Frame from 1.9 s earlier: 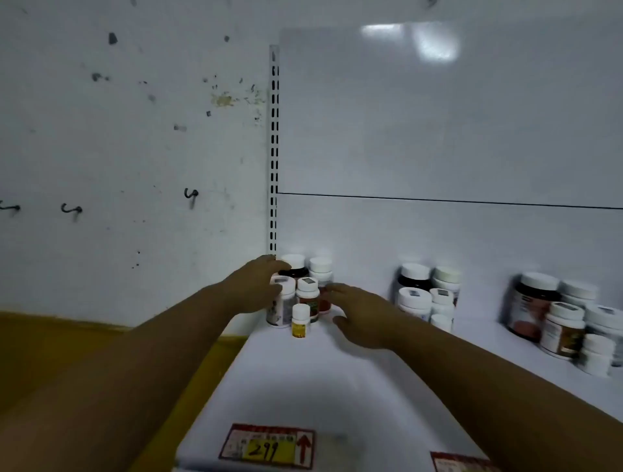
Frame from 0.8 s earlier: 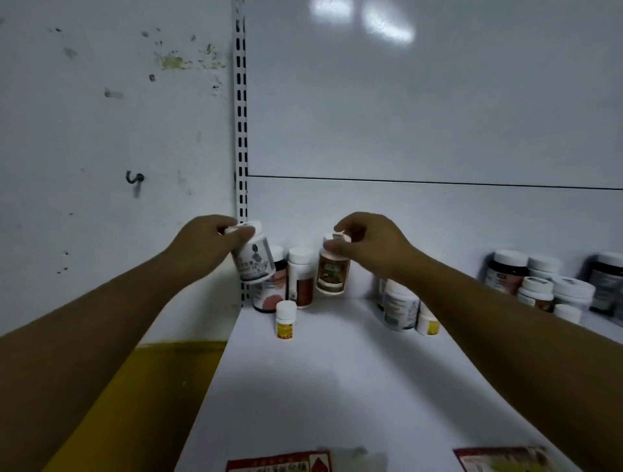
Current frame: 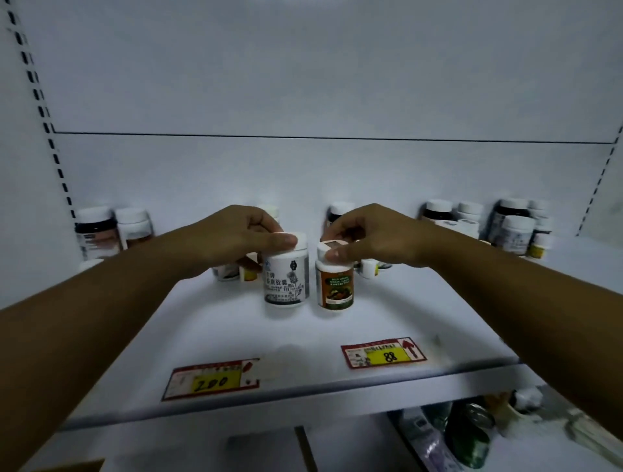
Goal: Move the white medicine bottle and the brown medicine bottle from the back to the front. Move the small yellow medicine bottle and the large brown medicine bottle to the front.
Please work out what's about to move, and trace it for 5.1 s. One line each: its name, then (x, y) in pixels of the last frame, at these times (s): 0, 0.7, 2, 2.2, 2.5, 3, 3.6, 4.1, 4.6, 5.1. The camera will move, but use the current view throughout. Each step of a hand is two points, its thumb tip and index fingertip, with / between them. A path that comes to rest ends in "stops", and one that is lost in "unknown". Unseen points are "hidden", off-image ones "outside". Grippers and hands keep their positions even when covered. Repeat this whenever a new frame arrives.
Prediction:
wide white medicine bottle: (286, 272) (338, 235) (507, 294) stops
white bottle with orange-brown and green label: (335, 276) (350, 315) stops
small yellow-label bottle: (97, 278) (97, 278) (97, 278) (97, 278) (97, 278) (99, 278) (87, 264) (153, 261) (168, 264) (154, 251)
tall white bottle with red-brown label: (135, 229) (135, 229) (135, 229) (135, 229) (135, 229) (134, 237) (146, 236) (194, 244) (211, 266) (198, 309)
left hand: (294, 240)/(288, 239) (345, 197)/(318, 205) (372, 189)/(354, 188) (254, 193)/(252, 197) (122, 213)/(130, 210) (96, 279)/(108, 262) (90, 250)/(101, 238) (149, 244)/(170, 236) (166, 252)/(181, 241) (156, 240)/(166, 229)
right hand: (325, 253)/(320, 246) (365, 252)/(348, 222) (400, 219)/(388, 198) (288, 212)/(279, 202) (170, 222)/(166, 217) (131, 226)/(138, 205) (132, 210)/(147, 200) (155, 198)/(176, 204) (186, 223)/(185, 220) (194, 281)/(181, 263)

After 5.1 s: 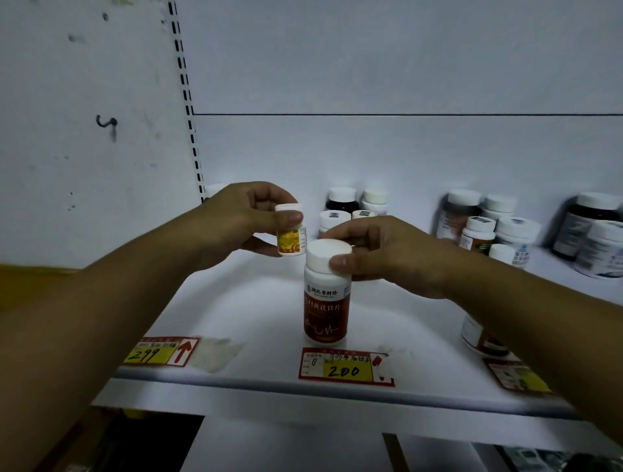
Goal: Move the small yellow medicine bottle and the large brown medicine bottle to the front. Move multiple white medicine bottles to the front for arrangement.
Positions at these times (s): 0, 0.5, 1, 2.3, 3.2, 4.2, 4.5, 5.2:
small yellow-label bottle: (290, 230) (256, 210) (240, 191) (247, 207) outside hidden hidden hidden
black bottle with pink label: (217, 209) (218, 211) (218, 214) (150, 313) stops
wide white medicine bottle: (334, 223) (334, 223) (334, 223) (334, 223) (334, 223) (334, 223) (334, 223) (334, 238)
white bottle with orange-brown and green label: (364, 216) (364, 216) (364, 216) (364, 216) (364, 216) (364, 216) (364, 216) (369, 236)
left hand: (298, 219)/(300, 208) (267, 198)/(268, 195) (231, 188)/(222, 179) (197, 169)/(222, 159) outside (472, 151)/(462, 147) (356, 192)/(354, 180) (342, 220)/(329, 211)
right hand: (330, 264)/(318, 245) (268, 211)/(261, 190) (245, 195)/(242, 176) (264, 208)/(245, 179) outside (575, 204)/(549, 200) (409, 213)/(387, 203) (367, 221)/(364, 209)

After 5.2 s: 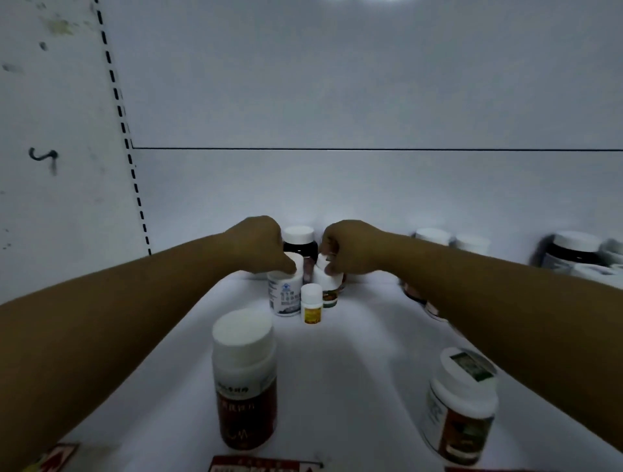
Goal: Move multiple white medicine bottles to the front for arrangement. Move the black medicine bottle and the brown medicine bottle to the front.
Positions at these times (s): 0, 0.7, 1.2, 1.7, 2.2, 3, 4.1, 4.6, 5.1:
wide white medicine bottle: (285, 287) (433, 271) outside outside outside stops
white bottle with orange-brown and green label: (328, 283) (530, 396) (516, 404) stops
black bottle with pink label: (300, 247) (300, 247) (300, 247) (300, 247) (300, 247) (300, 247) (152, 300) (31, 399) (77, 400)
tall white bottle with red-brown label: (338, 261) (338, 261) (338, 261) (338, 261) (338, 261) (338, 261) (222, 242) (240, 238) (334, 355)
left hand: (294, 267)/(278, 257) (444, 240)/(444, 231) outside outside outside (316, 225)/(310, 213) (180, 241)/(182, 227) (90, 331)/(100, 300) (267, 225)/(264, 226)
right hand: (323, 267)/(321, 252) (527, 385)/(516, 360) outside/(603, 194) outside outside (356, 247)/(346, 223) (221, 193)/(209, 187) (245, 194)/(230, 177) (347, 335)/(310, 290)

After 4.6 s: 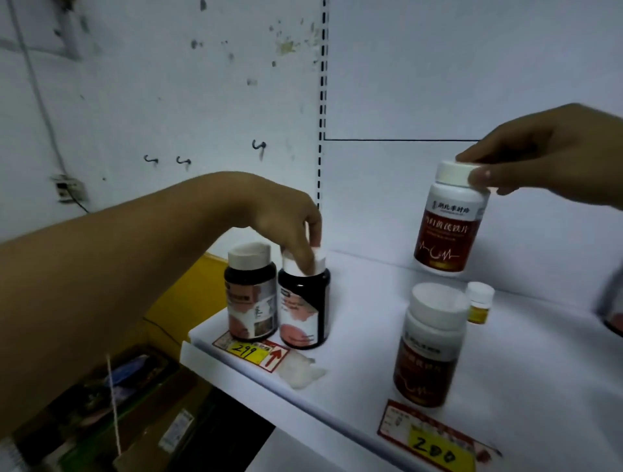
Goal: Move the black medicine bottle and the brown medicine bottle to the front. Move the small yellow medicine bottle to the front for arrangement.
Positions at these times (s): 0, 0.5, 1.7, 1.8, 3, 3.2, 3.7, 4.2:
tall white bottle with red-brown label: (451, 218) (544, 352) (511, 387) stops
small yellow-label bottle: (478, 303) hidden (572, 282) (581, 283) hidden hidden hidden hidden
left hand: (313, 271)/(314, 252) (465, 212)/(456, 213) (560, 285)/(586, 278) (564, 282)/(599, 274) unknown
right hand: (479, 176)/(450, 161) (594, 328)/(524, 279) outside outside unknown

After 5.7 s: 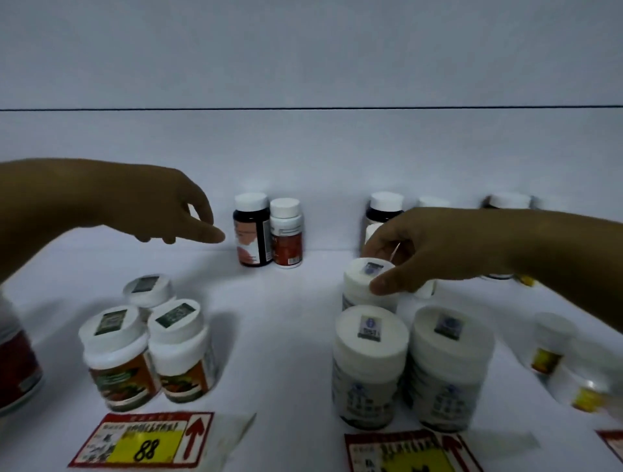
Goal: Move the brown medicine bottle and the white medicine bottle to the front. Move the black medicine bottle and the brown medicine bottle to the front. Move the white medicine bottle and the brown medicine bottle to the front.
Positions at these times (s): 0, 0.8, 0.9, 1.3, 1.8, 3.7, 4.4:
wide white medicine bottle: (369, 287) (365, 299) stops
black bottle with pink label: (252, 230) (250, 234) (241, 223) (42, 155) outside hidden hidden
tall white bottle with red-brown label: (286, 233) (287, 233) (280, 218) (134, 161) outside hidden hidden
wide white medicine bottle: (383, 261) (383, 261) (383, 261) (383, 261) (383, 261) (383, 261) (374, 242)
left hand: (222, 247)/(208, 240) (264, 213)/(250, 202) (256, 197)/(240, 187) (52, 77)/(52, 98) outside (277, 190)/(279, 185) (395, 221)/(383, 205)
right hand: (367, 292)/(358, 268) (269, 213)/(286, 197) (265, 196)/(278, 176) (114, 122)/(122, 103) outside (387, 206)/(388, 209) (410, 212)/(417, 204)

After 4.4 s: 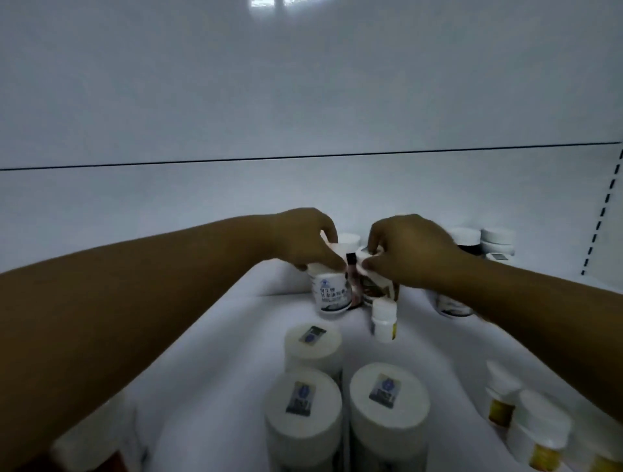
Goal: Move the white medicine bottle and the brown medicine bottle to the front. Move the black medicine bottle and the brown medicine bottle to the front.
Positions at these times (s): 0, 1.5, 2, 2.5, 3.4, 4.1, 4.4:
wide white medicine bottle: (330, 286) (233, 255) (370, 325) (370, 344) hidden hidden hidden
white bottle with orange-brown and green label: (375, 278) (146, 380) (146, 380) (146, 380) (146, 380) hidden hidden
black bottle with pink label: (349, 261) (349, 261) (349, 261) (349, 261) outside hidden hidden
tall white bottle with red-brown label: hidden (383, 271) (383, 271) (383, 271) outside hidden hidden
left hand: (346, 265)/(336, 248) (236, 226)/(241, 181) (320, 328)/(316, 339) (340, 258)/(337, 244) outside unknown
right hand: (362, 255)/(369, 246) (222, 248)/(228, 160) (376, 353)/(367, 312) (391, 256)/(387, 258) outside unknown

